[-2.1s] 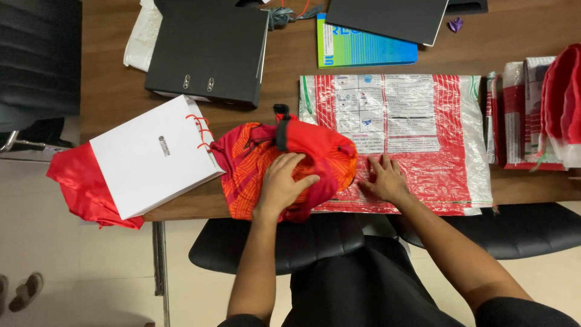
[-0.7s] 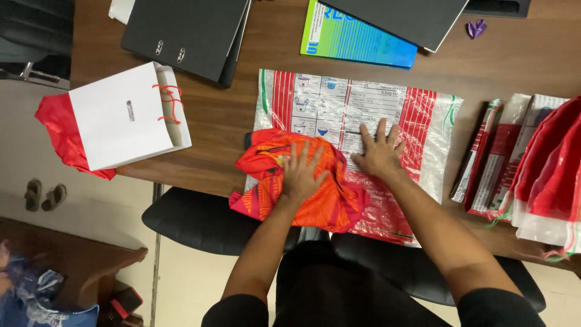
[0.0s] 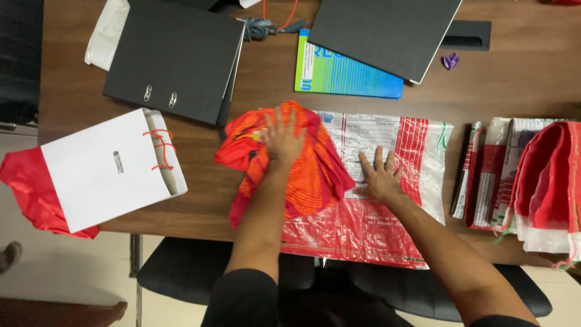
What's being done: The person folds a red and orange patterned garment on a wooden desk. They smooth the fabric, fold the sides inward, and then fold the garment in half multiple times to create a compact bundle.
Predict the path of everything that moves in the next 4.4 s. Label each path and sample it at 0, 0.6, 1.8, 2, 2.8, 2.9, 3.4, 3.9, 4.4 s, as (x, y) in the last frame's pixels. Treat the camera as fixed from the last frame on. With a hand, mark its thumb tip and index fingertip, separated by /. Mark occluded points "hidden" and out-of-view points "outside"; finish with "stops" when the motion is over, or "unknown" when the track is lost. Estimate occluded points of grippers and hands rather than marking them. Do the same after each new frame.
red and orange patterned garment: (286, 163) (293, 175) (281, 180) (274, 187) (269, 199) (266, 204) (288, 208) (257, 209) (296, 215)
red and white printed plastic rice sack: (359, 191) (352, 185) (347, 185) (346, 183) (343, 181) stops
left hand: (308, 130)/(295, 108) (331, 173)/(330, 147) (312, 172)/(310, 146) (297, 181)/(292, 155) (295, 206)/(293, 180) (291, 218)/(289, 192) (327, 227)/(333, 202) (280, 229)/(284, 206) (329, 244)/(340, 226)
right hand: (353, 192)/(361, 152) (351, 191)/(359, 154) (347, 199)/(359, 153) (345, 198)/(359, 152) (344, 197)/(358, 151) stops

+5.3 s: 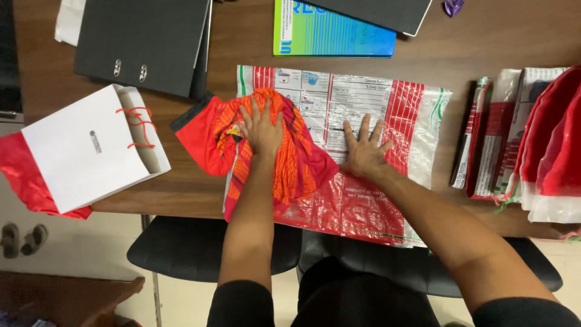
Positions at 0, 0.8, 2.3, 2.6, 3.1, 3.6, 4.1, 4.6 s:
red and orange patterned garment: (259, 150) (264, 115) (356, 115) (358, 117) (362, 119) (352, 122) (323, 117) (371, 110)
red and white printed plastic rice sack: (334, 154) (332, 157) (309, 161) (306, 165) (309, 165) (322, 160) (324, 158) (343, 143)
left hand: (285, 113)/(270, 96) (277, 89)/(261, 69) (410, 134)/(421, 107) (403, 147)/(420, 120) (407, 145)/(424, 118) (385, 139)/(396, 114) (347, 99)/(329, 79) (426, 105)/(425, 74)
right hand: (330, 169)/(347, 116) (329, 169)/(345, 120) (434, 130)/(440, 124) (434, 119)/(430, 121) (425, 111)/(426, 115) (430, 110)/(440, 98) (404, 135)/(426, 95) (418, 179)/(438, 143)

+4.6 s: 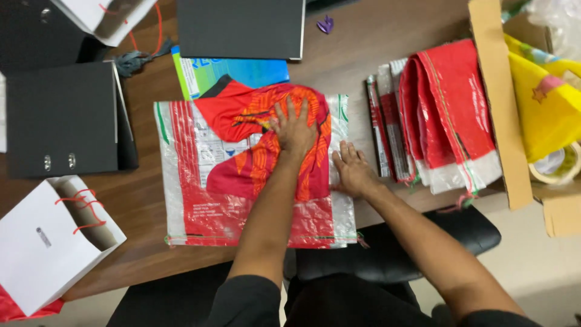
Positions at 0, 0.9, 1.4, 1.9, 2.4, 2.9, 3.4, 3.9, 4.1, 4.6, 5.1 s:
red and orange patterned garment: (272, 141) (277, 151) (270, 155) (248, 173) (265, 183) (249, 189) (245, 194) (255, 203) (284, 207) (244, 214) (260, 211)
red and white printed plastic rice sack: (256, 177) (256, 182) (255, 182) (247, 190) (250, 190) (247, 187) (240, 181) (242, 180) (240, 182) (244, 180) (248, 177)
left hand: (316, 123)/(305, 99) (319, 130)/(307, 107) (289, 141)/(278, 121) (279, 160)/(266, 141) (298, 185)/(290, 163) (292, 191)/(283, 170) (278, 205)/(269, 182) (304, 217)/(298, 195) (331, 241)/(335, 218) (276, 246)/(281, 229) (277, 249)/(280, 233)
right hand: (330, 188)/(337, 152) (331, 194)/(333, 157) (323, 190)/(330, 154) (310, 142)/(316, 128) (311, 143)/(317, 127) (323, 148)/(305, 130) (310, 170)/(305, 130) (303, 174)/(304, 128) (312, 165)/(305, 129) (307, 174)/(304, 129) (312, 171)/(307, 129)

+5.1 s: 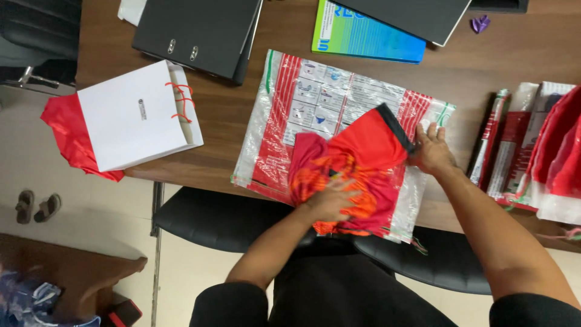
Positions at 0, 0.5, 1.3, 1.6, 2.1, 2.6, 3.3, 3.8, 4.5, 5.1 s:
red and orange patterned garment: (350, 177) (235, 168) (224, 159) (214, 184) stops
red and white printed plastic rice sack: (338, 145) (343, 150) (389, 110) (447, 79) (401, 113) (395, 158) (358, 180) (325, 191) (350, 153) (314, 182)
left hand: (347, 219)/(355, 206) (246, 183)/(243, 166) (235, 139)/(224, 122) (281, 130)/(260, 101) (269, 107)/(257, 82) (260, 90)/(262, 89) (196, 81)/(209, 74) (158, 84)/(164, 63) (220, 150)/(228, 137) (185, 167)/(187, 160)
right hand: (405, 163)/(420, 123) (393, 118)/(410, 104) (451, 85)/(456, 83) (568, 92)/(565, 97) (545, 141)/(534, 128) outside outside (580, 176)/(579, 163) (431, 246)/(452, 207) (395, 232)/(403, 212)

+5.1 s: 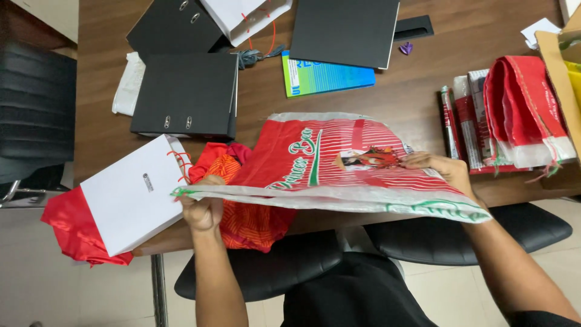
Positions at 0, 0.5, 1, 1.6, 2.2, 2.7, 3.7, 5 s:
red and white printed plastic rice sack: (331, 168) (350, 174) (355, 181) (347, 158) (350, 156) (350, 150) (353, 148) (375, 176)
left hand: (209, 196)/(211, 189) (248, 198)/(264, 175) (275, 196)/(282, 186) (284, 192)/(284, 184) (294, 189)/(280, 177) (333, 164)/(330, 144) (332, 156)/(318, 138) (346, 154)/(338, 154)
right hand: (411, 187)/(410, 169) (424, 196)/(420, 177) (422, 198)/(420, 176) (423, 184)/(423, 182) (412, 160)/(417, 172) (406, 155)/(413, 165) (375, 152)/(380, 132) (407, 184)/(402, 177)

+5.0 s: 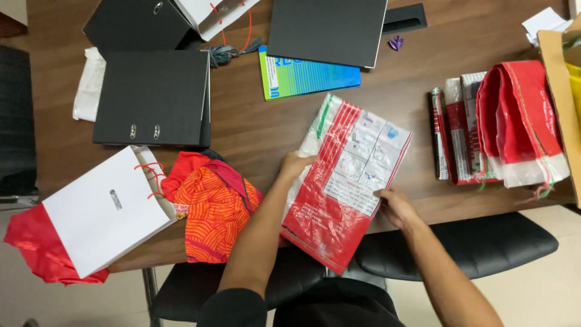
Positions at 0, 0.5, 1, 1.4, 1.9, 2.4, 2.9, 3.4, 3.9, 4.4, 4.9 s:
red and white printed plastic rice sack: (345, 182) (348, 180) (338, 178) (338, 175) (334, 177) (330, 169) (329, 161) (330, 163) (329, 167) (332, 171) (332, 172)
left hand: (316, 159)/(308, 157) (289, 176)/(301, 171) (301, 212)/(299, 206) (304, 199)/(299, 198) (311, 191)/(296, 175) (327, 163)/(325, 143) (326, 155)/(323, 135) (325, 157)/(318, 135) (323, 169)/(313, 148) stops
right hand: (376, 191)/(373, 182) (383, 190)/(388, 180) (383, 193)/(377, 194) (382, 184)/(381, 186) (371, 182)/(380, 191) (351, 167)/(359, 143) (340, 160)/(346, 140) (341, 164)/(348, 143) (342, 162)/(353, 141) (345, 171)/(363, 149) (346, 169)/(363, 147)

